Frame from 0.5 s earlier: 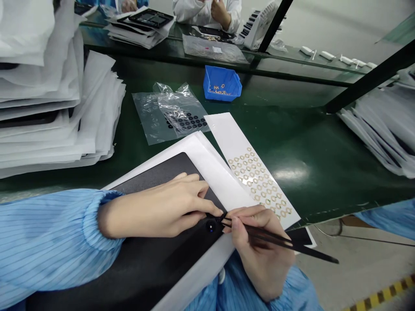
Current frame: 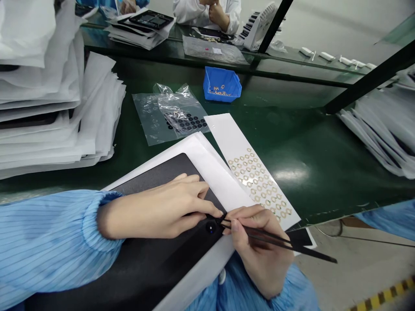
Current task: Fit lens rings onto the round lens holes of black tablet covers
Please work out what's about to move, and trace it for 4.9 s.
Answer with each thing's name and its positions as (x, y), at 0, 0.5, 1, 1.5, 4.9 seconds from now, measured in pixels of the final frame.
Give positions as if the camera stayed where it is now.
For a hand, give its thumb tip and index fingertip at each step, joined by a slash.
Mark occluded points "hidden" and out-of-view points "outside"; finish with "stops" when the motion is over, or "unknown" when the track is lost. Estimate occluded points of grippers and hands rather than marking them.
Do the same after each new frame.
black tweezers: (279, 240) (279, 235) (280, 240) (321, 169) (313, 39)
left hand: (201, 214)/(220, 219) (202, 215)/(222, 221) (203, 214)/(222, 218) (202, 216)/(216, 210) unknown
right hand: (234, 217)/(240, 230) (235, 218)/(242, 226) (238, 223)/(244, 231) (254, 169)/(261, 175) (278, 30)/(270, 76)

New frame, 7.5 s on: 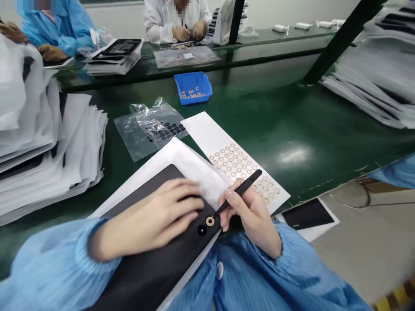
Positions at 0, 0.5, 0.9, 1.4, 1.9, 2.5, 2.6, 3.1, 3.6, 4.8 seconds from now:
black tweezers: (239, 192) (242, 195) (243, 194) (242, 195) (244, 196) (250, 202) (250, 202) (253, 205) (258, 217) (182, 65)
black tablet cover with white wrap: (146, 242) (146, 234) (144, 228) stops
left hand: (194, 211)/(204, 209) (188, 238)/(211, 233) (189, 238)/(213, 232) (189, 233)/(214, 231) (195, 240)/(215, 231) (198, 238)/(214, 222) (197, 234)/(213, 221) (186, 231)/(207, 224) (194, 233)/(202, 225) (197, 233)/(197, 225)
right hand: (227, 191)/(227, 202) (227, 193)/(230, 202) (229, 194)/(230, 203) (228, 194)/(230, 205) (229, 196)/(229, 207) (237, 204)/(235, 206) (236, 204)/(234, 207) (235, 207)/(234, 208) (231, 215)/(233, 217) (179, 71)/(179, 75)

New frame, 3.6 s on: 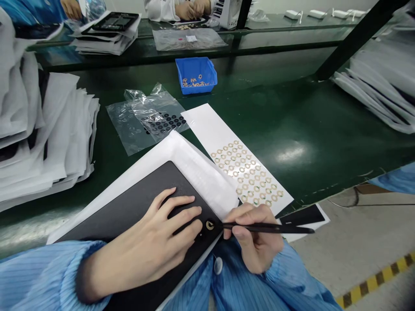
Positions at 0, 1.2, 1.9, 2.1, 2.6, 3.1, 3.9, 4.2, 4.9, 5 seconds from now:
black tweezers: (267, 228) (185, 45) (145, 111) (140, 117) (163, 99) (144, 118) (147, 111) (155, 100) (221, 204) (220, 204)
clear plastic sheet of black lenses: (159, 116) (159, 116) (159, 116) (144, 113) (153, 117) (142, 115) (143, 118) (148, 119) (151, 118) (151, 118)
left hand: (194, 238)/(202, 229) (196, 237)/(197, 228) (113, 125)/(120, 128) (129, 117)/(140, 124) (139, 124)/(146, 125) (141, 125)/(147, 126) (145, 126)/(150, 128) (138, 128)/(138, 135) (189, 207)/(177, 209) (189, 205)/(177, 209)
right hand: (237, 223)/(238, 226) (182, 53)/(181, 58) (146, 125)/(151, 128) (141, 131)/(144, 132) (163, 108)/(164, 106) (145, 126)/(145, 131) (148, 124)/(154, 128) (150, 115)/(160, 119) (213, 221)/(218, 228) (213, 220)/(218, 228)

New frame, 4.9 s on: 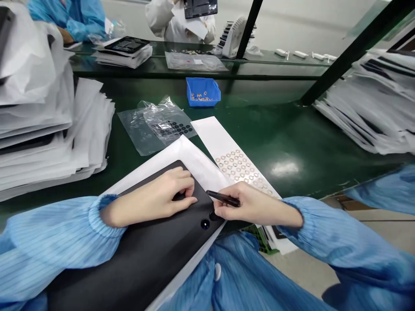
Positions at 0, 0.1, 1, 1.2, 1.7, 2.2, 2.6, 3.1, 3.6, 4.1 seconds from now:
black tweezers: (224, 199) (224, 199) (228, 194) (260, 191) (266, 227) (260, 220) (259, 217) (257, 214) stops
black tablet cover with white wrap: (143, 242) (143, 242) (143, 242) (147, 235) (150, 229) stops
left hand: (196, 200)/(186, 202) (197, 198)/(186, 202) (197, 198)/(191, 202) (199, 214)/(214, 214) (192, 217)/(209, 224) (191, 220)/(206, 224) stops
right hand: (218, 212)/(222, 219) (217, 212)/(222, 219) (218, 200)/(227, 213) (249, 185)/(238, 209) (232, 219)/(232, 215) (227, 209)/(226, 219) (224, 209)/(225, 220) stops

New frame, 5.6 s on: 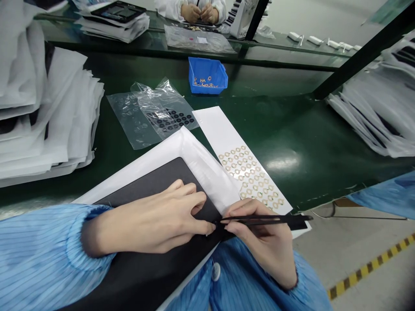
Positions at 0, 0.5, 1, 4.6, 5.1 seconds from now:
black tweezers: (266, 219) (268, 224) (265, 219) (241, 101) (250, 102)
left hand: (191, 224)/(210, 233) (191, 224)/(210, 233) (193, 223)/(201, 231) unknown
right hand: (225, 219)/(231, 222) (224, 219)/(229, 224) (224, 220)/(228, 220) (219, 100)/(213, 118) (228, 118)/(233, 125)

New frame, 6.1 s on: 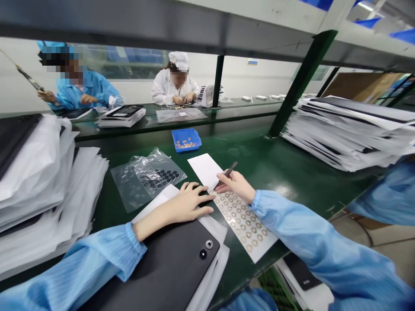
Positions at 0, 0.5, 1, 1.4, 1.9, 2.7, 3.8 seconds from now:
black tweezers: (225, 175) (224, 178) (223, 211) (226, 216) (227, 216) (229, 217) (234, 216)
black tablet cover with white wrap: (159, 272) (159, 272) (140, 299) (147, 264) (151, 257) stops
left hand: (212, 209)/(215, 198) (213, 210)/(216, 200) (203, 213)/(208, 207) (198, 268)/(211, 258) (198, 263)/(213, 254) (199, 266)/(214, 252) (199, 255)/(212, 243)
right hand: (212, 173)/(219, 178) (210, 176)/(219, 180) (213, 208)/(217, 218) (217, 212)/(218, 224) (216, 212)/(219, 224) (215, 216)/(220, 226) (223, 216)/(223, 225)

